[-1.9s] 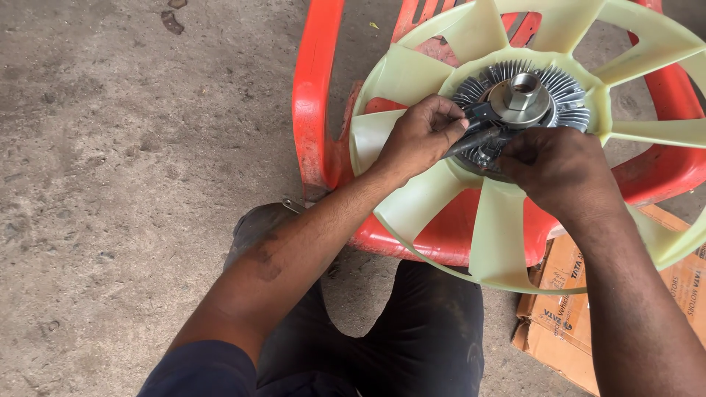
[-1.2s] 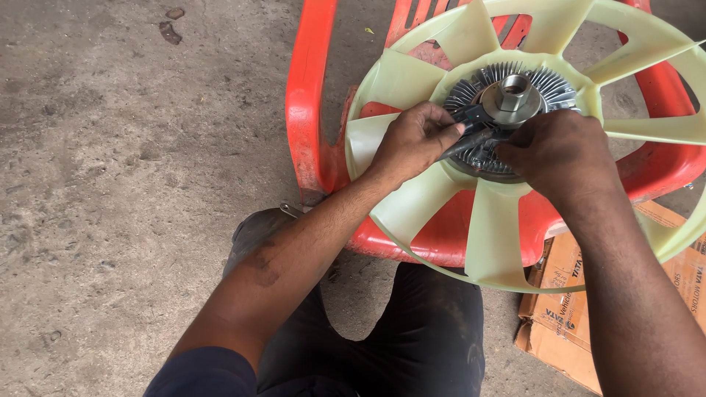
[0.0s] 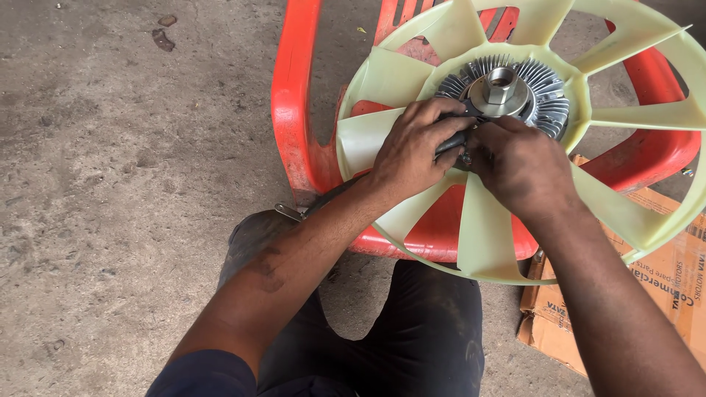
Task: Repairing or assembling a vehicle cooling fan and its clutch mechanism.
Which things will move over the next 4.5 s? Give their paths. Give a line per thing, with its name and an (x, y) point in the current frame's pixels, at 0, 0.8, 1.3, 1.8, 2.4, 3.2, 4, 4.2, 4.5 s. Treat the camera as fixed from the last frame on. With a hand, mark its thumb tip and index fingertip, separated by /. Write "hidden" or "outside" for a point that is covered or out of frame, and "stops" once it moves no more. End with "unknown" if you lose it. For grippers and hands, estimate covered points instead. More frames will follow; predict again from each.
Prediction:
left hand: (457, 153)/(469, 118) (471, 141)/(472, 121) (465, 149)/(474, 121) (463, 148)/(475, 123) (468, 150)/(469, 116) (466, 150)/(456, 119) stops
right hand: (473, 153)/(477, 142) (476, 163)/(487, 148) (488, 153)/(500, 137) (483, 154)/(494, 129) (480, 160)/(482, 122) (483, 152)/(486, 135) (476, 156)/(479, 121) stops

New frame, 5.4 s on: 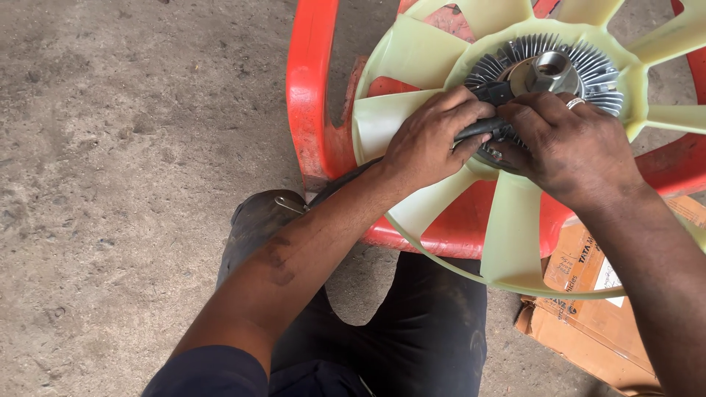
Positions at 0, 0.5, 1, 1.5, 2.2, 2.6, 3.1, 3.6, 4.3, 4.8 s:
black rubber hose with metal end bracket: (466, 132) (465, 132) (470, 129) (492, 126) (498, 126) (445, 151) (451, 147) (448, 154) (450, 150) (445, 159)
left hand: (485, 139)/(490, 113) (480, 141)/(489, 118) (478, 140)/(487, 116) (483, 127)/(489, 107) (494, 123)/(500, 108) (506, 114)/(487, 120) (510, 114)/(492, 110) (509, 115)/(499, 113) (514, 117)/(506, 114) (513, 117)/(512, 120)
right hand: (499, 154)/(511, 109) (506, 147)/(523, 115) (500, 132)/(509, 109) (506, 143)/(512, 120) (507, 148)/(510, 134) (510, 154)/(513, 139) (515, 155)/(523, 131) (511, 157)/(520, 132) (524, 150)/(524, 136) (520, 148)/(528, 120)

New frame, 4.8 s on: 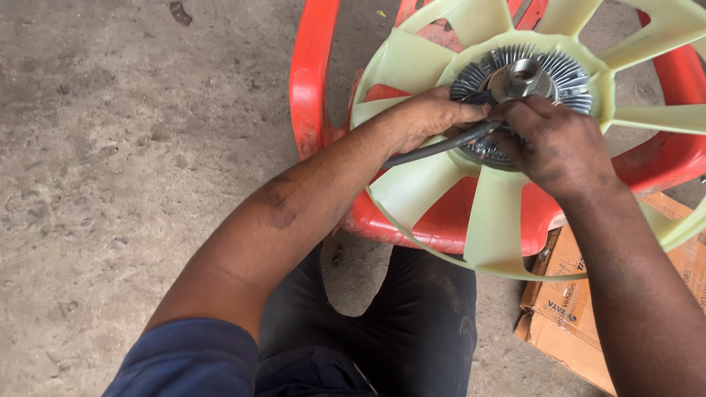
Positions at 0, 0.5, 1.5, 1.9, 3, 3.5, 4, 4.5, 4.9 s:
black rubber hose with metal end bracket: (428, 151) (433, 146) (433, 146) (428, 147) (457, 122) stops
left hand: (490, 112)/(490, 116) (490, 110)/(481, 109) (478, 101)/(474, 105) (472, 117)/(471, 107) (474, 131)/(473, 103) (473, 138)/(475, 94) (463, 136)/(475, 98) (465, 131)/(470, 91) (469, 130)/(473, 105)
right hand: (494, 138)/(499, 112) (497, 137)/(499, 112) (489, 141)/(491, 112) (484, 143)/(488, 114) (484, 134)/(485, 116) (484, 135)/(488, 112) (483, 135)/(486, 107) (486, 119)/(488, 99) (487, 115)/(489, 95)

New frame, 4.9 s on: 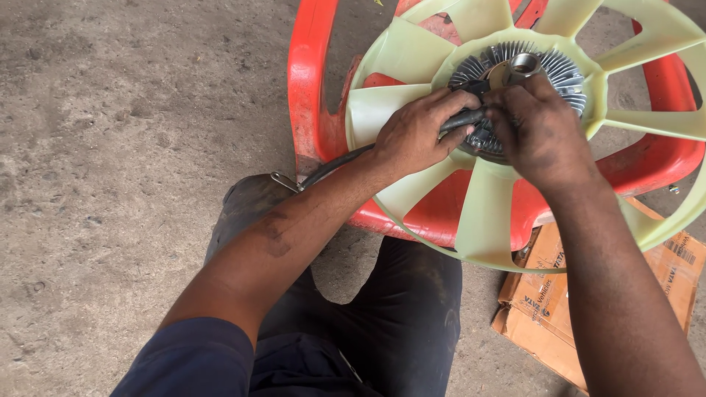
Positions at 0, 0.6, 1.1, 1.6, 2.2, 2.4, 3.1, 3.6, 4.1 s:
left hand: (470, 131)/(475, 106) (464, 133)/(477, 99) (480, 131)/(478, 92) (478, 132)/(484, 87) (479, 128)/(468, 103) (476, 128)/(470, 104) (474, 134)/(473, 110) (469, 132)/(474, 105) (467, 135)/(475, 111)
right hand: (489, 117)/(493, 97) (496, 132)/(492, 103) (491, 136)/(489, 106) (486, 136)/(487, 111) (490, 130)/(491, 108) (487, 132)/(491, 104) (488, 135)/(486, 106) (487, 135)/(486, 107) (483, 128)/(491, 117)

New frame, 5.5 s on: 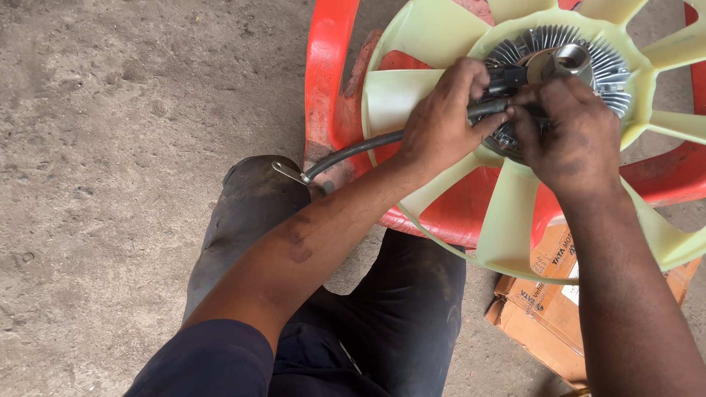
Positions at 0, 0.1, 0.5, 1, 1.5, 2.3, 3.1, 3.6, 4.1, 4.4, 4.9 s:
left hand: (509, 116)/(484, 87) (508, 116)/(483, 98) (501, 118)/(489, 100) (499, 122)/(486, 101) (498, 123)/(485, 104) (504, 126)/(499, 85) (497, 129)/(500, 91) (496, 121)/(502, 93) (500, 122)/(491, 61) (493, 125)/(505, 66) (493, 122)/(500, 60)
right hand: (516, 112)/(527, 101) (515, 107)/(527, 91) (520, 114)/(525, 91) (516, 127)/(509, 91) (516, 128)/(512, 92) (507, 126)/(513, 97) (514, 130)/(513, 118) (512, 132)/(519, 99) (509, 126)/(508, 90) (508, 130)/(513, 90) (507, 126)/(508, 86)

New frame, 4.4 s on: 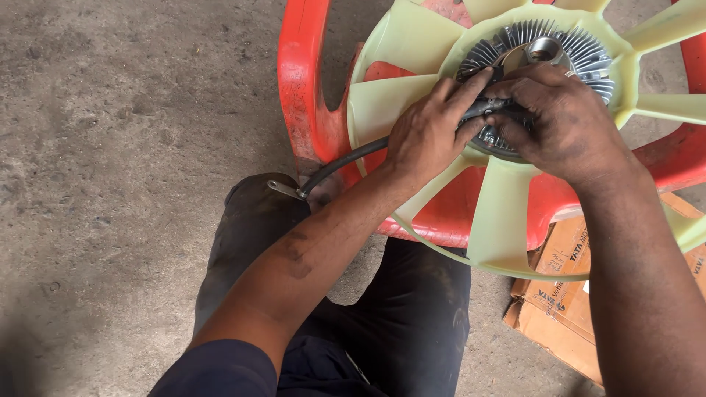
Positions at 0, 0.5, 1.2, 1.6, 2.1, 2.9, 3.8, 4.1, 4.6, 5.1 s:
right hand: (497, 129)/(497, 90) (495, 126)/(492, 86) (496, 125)/(499, 85) (494, 125)/(498, 88) (500, 126)/(497, 89) (495, 126)/(499, 93) (491, 121)/(488, 93) (493, 118)/(490, 87) stops

